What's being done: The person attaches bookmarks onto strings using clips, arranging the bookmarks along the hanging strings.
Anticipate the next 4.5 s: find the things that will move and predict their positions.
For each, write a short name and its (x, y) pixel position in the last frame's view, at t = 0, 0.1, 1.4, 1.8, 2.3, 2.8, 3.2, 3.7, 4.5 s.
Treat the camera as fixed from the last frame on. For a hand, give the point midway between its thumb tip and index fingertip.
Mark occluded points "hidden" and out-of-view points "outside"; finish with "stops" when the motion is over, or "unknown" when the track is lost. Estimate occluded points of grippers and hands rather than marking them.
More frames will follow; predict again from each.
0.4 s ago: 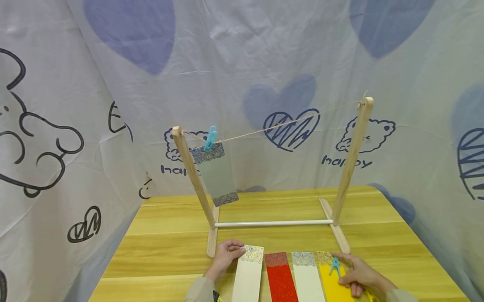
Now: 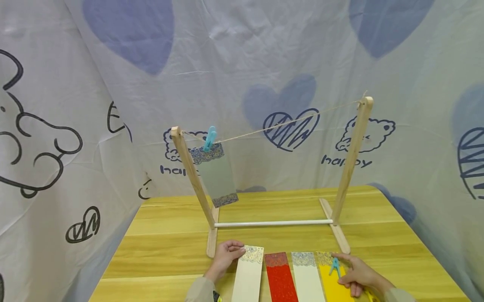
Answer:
cream bookmark: (248, 277) (248, 277) (248, 275) (255, 270) (258, 260) (261, 244) (263, 230) (259, 213) (250, 193)
blue clip: (334, 267) (334, 267) (333, 255) (331, 250) (324, 228) (315, 209) (306, 194) (298, 171) (278, 143)
left hand: (243, 243) (244, 243) (243, 240) (246, 233) (246, 217) (247, 205) (248, 193) (241, 179) (232, 164)
right hand: (328, 260) (328, 260) (324, 245) (323, 238) (315, 224) (306, 206) (302, 190) (295, 171) (280, 139)

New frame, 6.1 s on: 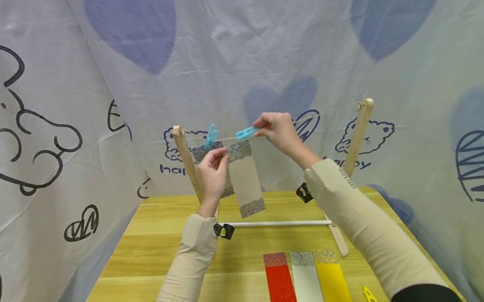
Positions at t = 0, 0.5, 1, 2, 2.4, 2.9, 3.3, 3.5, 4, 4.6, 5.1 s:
left hand: (227, 152) (226, 150) (227, 150) (225, 152) (223, 157) (223, 163) (226, 171) (229, 176) (241, 192) (253, 210) (260, 223)
right hand: (252, 132) (248, 136) (248, 136) (240, 132) (250, 134) (265, 144) (280, 153) (288, 160) (309, 176) (329, 206) (341, 233)

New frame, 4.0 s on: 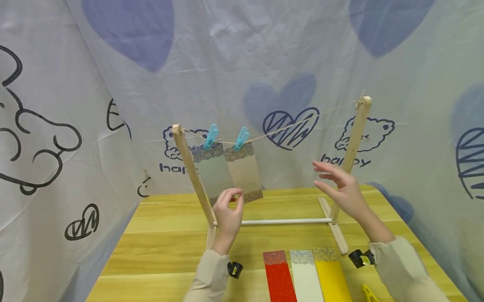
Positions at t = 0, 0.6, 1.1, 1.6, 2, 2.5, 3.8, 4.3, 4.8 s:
left hand: (240, 190) (253, 208) (260, 221) (260, 230) (268, 240) (276, 256) (275, 262) unknown
right hand: (309, 174) (329, 204) (341, 231) (349, 256) (359, 274) (362, 279) (361, 284) (361, 284) (358, 281)

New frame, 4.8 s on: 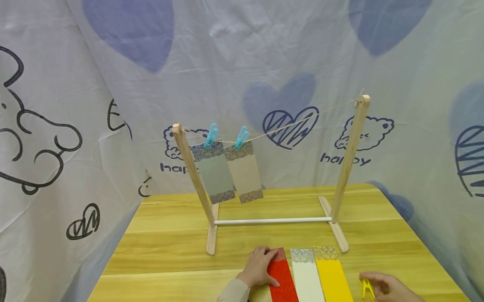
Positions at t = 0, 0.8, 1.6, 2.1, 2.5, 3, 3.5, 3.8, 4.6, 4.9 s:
red bookmark: (283, 277) (282, 277) (282, 277) (281, 276) (280, 275) (277, 270) (278, 266) (277, 264) stops
yellow clip: (368, 289) (365, 285) (367, 282) (365, 279) (366, 275) (366, 269) (364, 262) (362, 261) (357, 255) (354, 253)
left hand: (275, 260) (274, 260) (277, 259) (275, 257) (271, 252) (269, 248) (266, 240) (264, 236) (263, 233) (263, 231)
right hand: (358, 280) (354, 277) (355, 275) (354, 270) unknown

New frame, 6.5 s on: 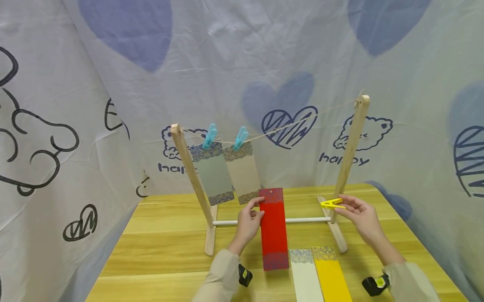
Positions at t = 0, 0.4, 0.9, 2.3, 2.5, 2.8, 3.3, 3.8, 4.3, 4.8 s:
red bookmark: (274, 229) (276, 218) (274, 210) (274, 190) (272, 188) (274, 188) (273, 186) (270, 180) (268, 178) (267, 177)
yellow clip: (332, 204) (327, 193) (325, 177) (292, 138) (290, 132) (282, 127) (273, 126) (270, 133) (272, 135) (273, 135)
left hand: (262, 201) (263, 193) (261, 185) (261, 167) (259, 166) (261, 164) (260, 164) (257, 160) stops
right hand: (330, 200) (324, 189) (322, 174) (296, 138) (292, 132) (287, 128) (277, 126) (276, 133) stops

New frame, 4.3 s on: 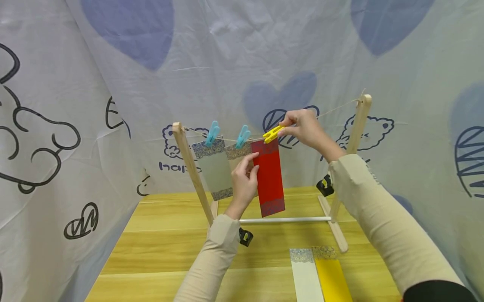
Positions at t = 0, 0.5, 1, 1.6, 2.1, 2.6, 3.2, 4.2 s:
left hand: (257, 158) (257, 158) (258, 156) (259, 156) (260, 159) (257, 163) (256, 174) (271, 205)
right hand: (278, 133) (279, 133) (279, 133) (277, 132) (272, 128) (278, 128) (304, 143) (337, 203)

